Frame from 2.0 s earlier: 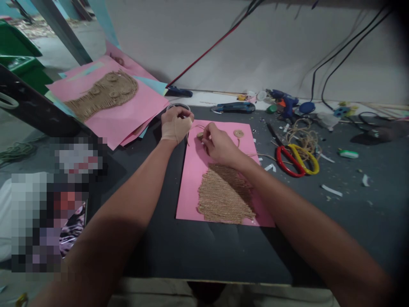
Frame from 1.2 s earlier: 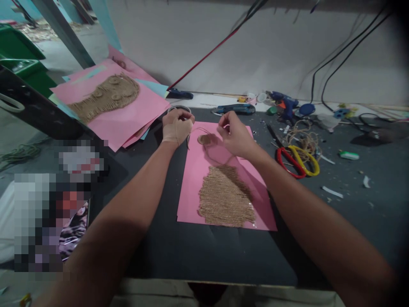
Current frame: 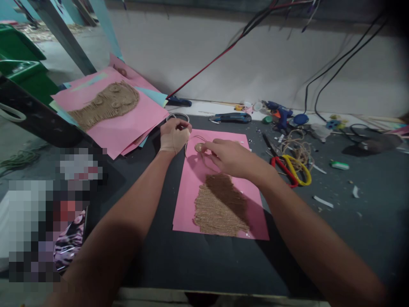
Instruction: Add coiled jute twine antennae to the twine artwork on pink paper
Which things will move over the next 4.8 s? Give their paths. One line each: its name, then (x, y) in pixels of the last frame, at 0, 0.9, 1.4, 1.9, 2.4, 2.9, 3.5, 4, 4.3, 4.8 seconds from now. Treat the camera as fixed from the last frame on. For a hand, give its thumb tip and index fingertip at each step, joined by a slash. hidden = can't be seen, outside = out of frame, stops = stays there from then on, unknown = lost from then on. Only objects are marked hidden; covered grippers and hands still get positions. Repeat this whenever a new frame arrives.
left hand: (188, 126)/(189, 128) (188, 126)/(190, 128) (189, 126)/(190, 128) (188, 126)/(190, 128) (189, 126)/(190, 127) (197, 147)/(201, 146) (191, 152)/(196, 155) stops
right hand: (209, 156)/(201, 153) (205, 156)/(200, 153) (206, 155)/(202, 153) (189, 156)/(190, 159) (200, 151)/(203, 156) (206, 153)/(205, 157) (206, 150)/(203, 154) (207, 148)/(204, 149) (206, 153)/(203, 150) (205, 151)/(202, 149)

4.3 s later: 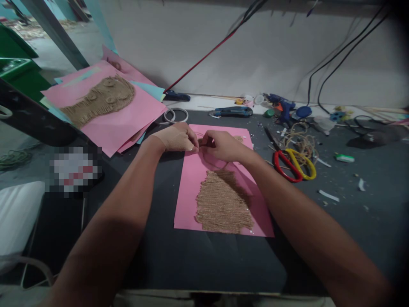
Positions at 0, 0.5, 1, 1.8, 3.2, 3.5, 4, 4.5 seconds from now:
white tape roll: hidden hidden hidden hidden hidden hidden (177, 137) (206, 111)
curved jute twine strand: (198, 140) (198, 140) (198, 139) (198, 135) (206, 135) (208, 135) (199, 131) (199, 131)
left hand: (192, 150)/(197, 152) (192, 150)/(197, 152) (192, 150)/(197, 151) (189, 144)/(190, 142) (200, 150)/(197, 147) (199, 149)/(197, 147) (175, 148)/(177, 146) (203, 123)/(199, 120)
right hand: (207, 148)/(203, 146) (205, 147)/(202, 145) (204, 149)/(203, 146) (204, 149)/(205, 146) (244, 134)/(243, 136) (268, 137)/(267, 136) (262, 140)/(260, 137) (222, 123)/(222, 119)

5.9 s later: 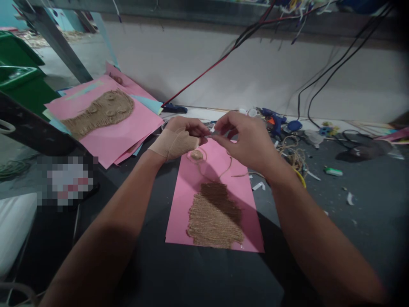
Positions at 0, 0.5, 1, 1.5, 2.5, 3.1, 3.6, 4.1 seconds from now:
red and yellow handled scissors: (296, 177) (276, 169) (284, 165) (268, 173) (258, 178) (255, 179) stops
white tape roll: (206, 136) (205, 130) (205, 132) (208, 140) (211, 144) stops
left hand: (208, 141)/(209, 137) (204, 139)/(206, 134) (204, 141)/(205, 134) (211, 144)/(210, 136) (213, 151)/(218, 142) (216, 156)/(221, 147) (215, 156)/(220, 147) (212, 155)/(218, 146)
right hand: (217, 135)/(219, 131) (277, 173)/(286, 174) (284, 172)/(291, 171) (261, 181)/(267, 167) (255, 183)/(255, 174) (254, 183)/(251, 173) stops

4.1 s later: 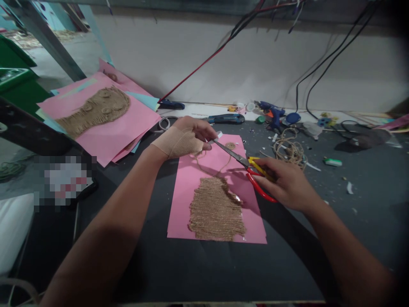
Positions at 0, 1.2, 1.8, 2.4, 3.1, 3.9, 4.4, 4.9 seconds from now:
red and yellow handled scissors: (252, 171) (244, 175) (244, 175) (274, 162) (279, 167) stops
left hand: (211, 149)/(216, 140) (205, 157)/(208, 156) (202, 154)/(206, 156) (196, 155)/(198, 158) (191, 154)/(195, 157) (194, 154)/(199, 156) (196, 151)/(198, 149) (193, 151)/(196, 149)
right hand: (253, 176)/(250, 167) (245, 182)/(244, 175) (246, 183)/(244, 173) (273, 162)/(285, 166) (207, 157)/(203, 160) (201, 153)/(202, 155) (208, 157)/(203, 158) (200, 159)/(202, 160)

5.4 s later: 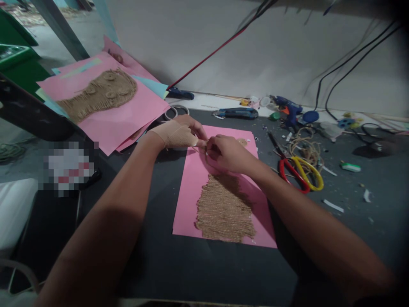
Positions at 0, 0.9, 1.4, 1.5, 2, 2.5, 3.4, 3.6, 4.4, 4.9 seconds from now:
curved jute twine strand: (204, 144) (200, 136) stops
left hand: (202, 146)/(206, 143) (200, 130)/(203, 124) (193, 122)/(193, 120) stops

